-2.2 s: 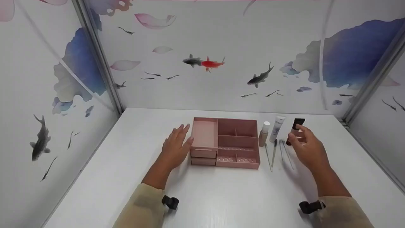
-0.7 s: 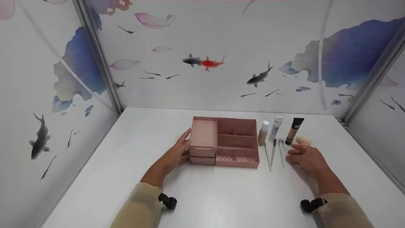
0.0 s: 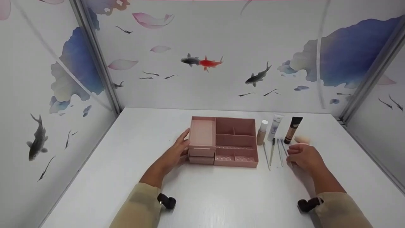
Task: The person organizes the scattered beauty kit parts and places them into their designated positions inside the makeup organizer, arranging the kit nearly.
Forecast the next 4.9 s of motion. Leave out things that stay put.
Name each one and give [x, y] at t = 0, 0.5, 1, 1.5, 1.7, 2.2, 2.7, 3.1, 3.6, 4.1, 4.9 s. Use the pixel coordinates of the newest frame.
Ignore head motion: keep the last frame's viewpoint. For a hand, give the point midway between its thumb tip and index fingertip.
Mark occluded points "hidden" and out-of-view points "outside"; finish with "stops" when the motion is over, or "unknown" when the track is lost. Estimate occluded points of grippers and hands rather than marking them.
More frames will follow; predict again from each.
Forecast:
white makeup brush: [287, 153] [288, 153] [288, 148] [285, 144] [282, 141] [266, 140] [245, 136] [227, 129] [208, 125] [199, 125] [196, 129]
right hand: [288, 154] [291, 152] [289, 149] [285, 142] [282, 140] [268, 136] [246, 132] [229, 126] [212, 123] [202, 123] [200, 126]

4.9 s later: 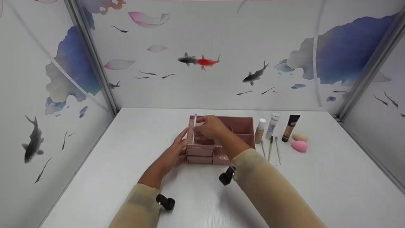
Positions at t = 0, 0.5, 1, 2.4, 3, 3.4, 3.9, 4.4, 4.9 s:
right hand: [198, 126] [199, 126] [206, 124] [269, 131] [278, 136] [280, 140] [280, 145] [278, 149] [279, 150]

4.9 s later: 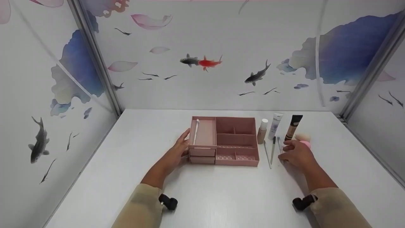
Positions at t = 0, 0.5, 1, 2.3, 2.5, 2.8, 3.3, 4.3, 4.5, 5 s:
white makeup brush: [280, 150] [282, 150] [280, 143] [277, 138] [273, 138] [268, 137] [258, 138] [219, 128] [212, 125] [203, 126]
right hand: [282, 150] [284, 149] [284, 145] [277, 137] [274, 137] [269, 137] [259, 138] [221, 128] [215, 125] [206, 125]

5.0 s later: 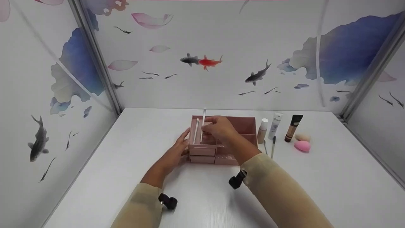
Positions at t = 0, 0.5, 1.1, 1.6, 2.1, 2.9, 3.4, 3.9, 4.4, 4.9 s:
white makeup brush: [203, 125] [204, 131] [207, 132] stops
right hand: [206, 124] [206, 125] [208, 124] [225, 125] [252, 127] [276, 135] [278, 141] [277, 145] [274, 148] [278, 151]

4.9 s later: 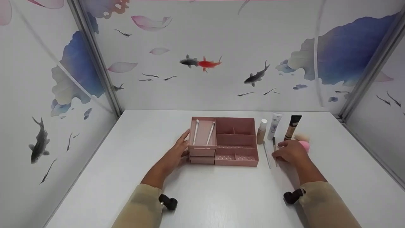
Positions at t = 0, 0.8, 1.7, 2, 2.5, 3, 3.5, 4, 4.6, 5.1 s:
cream makeup brush with dark tip: [275, 151] [276, 152] [278, 151] [277, 148] [278, 140] [280, 131] [265, 132] [247, 138] [224, 134] [214, 127]
right hand: [277, 151] [278, 152] [279, 149] [279, 146] [279, 138] [281, 130] [267, 132] [248, 137] [225, 133] [217, 126]

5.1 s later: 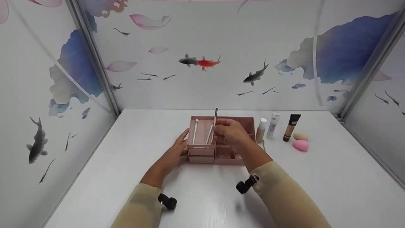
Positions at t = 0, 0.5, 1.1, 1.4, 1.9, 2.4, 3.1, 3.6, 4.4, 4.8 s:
cream makeup brush with dark tip: [213, 126] [210, 124] [198, 132] stops
right hand: [217, 125] [214, 123] [219, 124] [227, 125] [241, 129] [263, 132] [270, 138] [271, 143] [268, 150] [267, 152]

